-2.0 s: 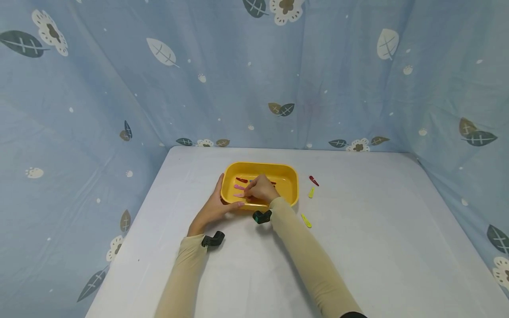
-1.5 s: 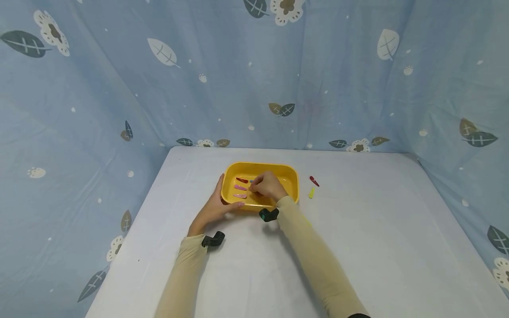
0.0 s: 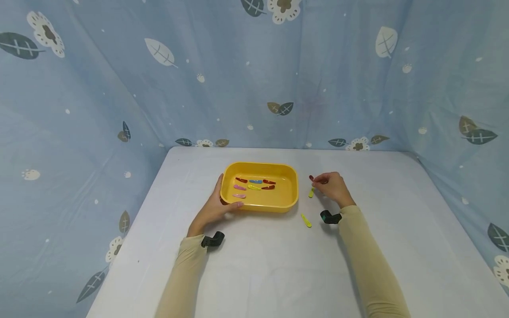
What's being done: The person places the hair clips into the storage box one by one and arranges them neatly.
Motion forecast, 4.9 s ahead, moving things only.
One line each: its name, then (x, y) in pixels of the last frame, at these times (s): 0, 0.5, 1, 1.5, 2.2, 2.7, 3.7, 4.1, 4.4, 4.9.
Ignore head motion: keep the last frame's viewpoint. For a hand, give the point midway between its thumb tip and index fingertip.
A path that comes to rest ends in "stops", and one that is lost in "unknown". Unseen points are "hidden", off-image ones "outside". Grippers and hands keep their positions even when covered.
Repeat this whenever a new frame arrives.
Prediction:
yellow hair clip: (311, 193) (312, 193) (311, 193) (312, 194) (311, 190) (307, 184) (292, 175) (281, 175) (273, 177) (263, 182)
right hand: (313, 185) (312, 188) (312, 191) (315, 190) (316, 185) (313, 179) (298, 171) (286, 171) (277, 173) (267, 178)

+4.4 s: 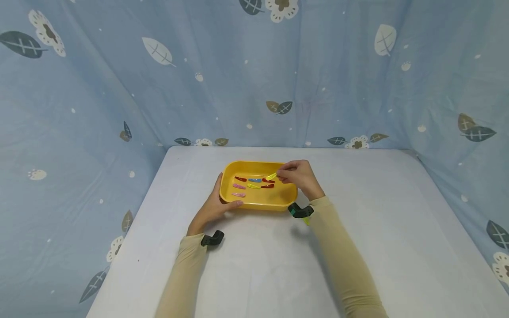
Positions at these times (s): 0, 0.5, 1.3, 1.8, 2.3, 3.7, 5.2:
yellow hair clip: (272, 177) (262, 182) (254, 190) (254, 193) stops
right hand: (277, 173) (266, 178) (257, 188) (256, 192) (257, 195) (314, 170) (314, 182)

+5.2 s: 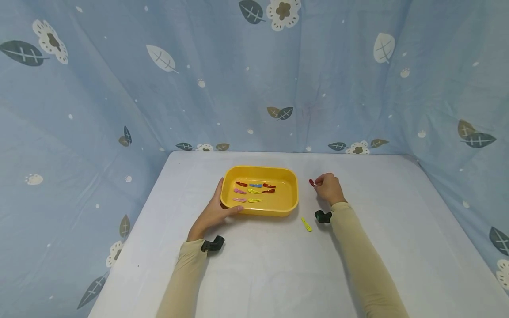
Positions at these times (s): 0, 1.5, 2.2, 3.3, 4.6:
red hair clip: (313, 184) (310, 184) (312, 178) (284, 179) (268, 195)
right hand: (315, 187) (313, 185) (316, 178) (287, 178) (272, 195)

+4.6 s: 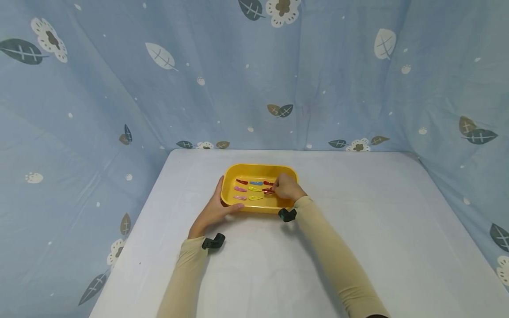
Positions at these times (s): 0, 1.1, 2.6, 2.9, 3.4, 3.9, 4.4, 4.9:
right hand: (273, 192) (272, 192) (308, 214) (309, 225) (309, 231) (308, 230) (310, 226) (313, 213)

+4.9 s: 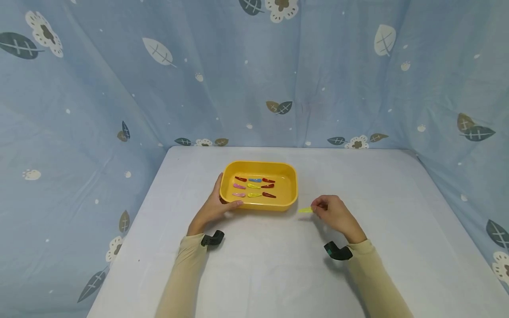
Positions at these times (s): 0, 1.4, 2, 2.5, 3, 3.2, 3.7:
yellow hair clip: (305, 210) (282, 184) (269, 187) (251, 194) (245, 199) (244, 199) (240, 200)
right hand: (312, 210) (288, 183) (274, 187) (255, 193) (247, 199) (245, 199) (241, 199)

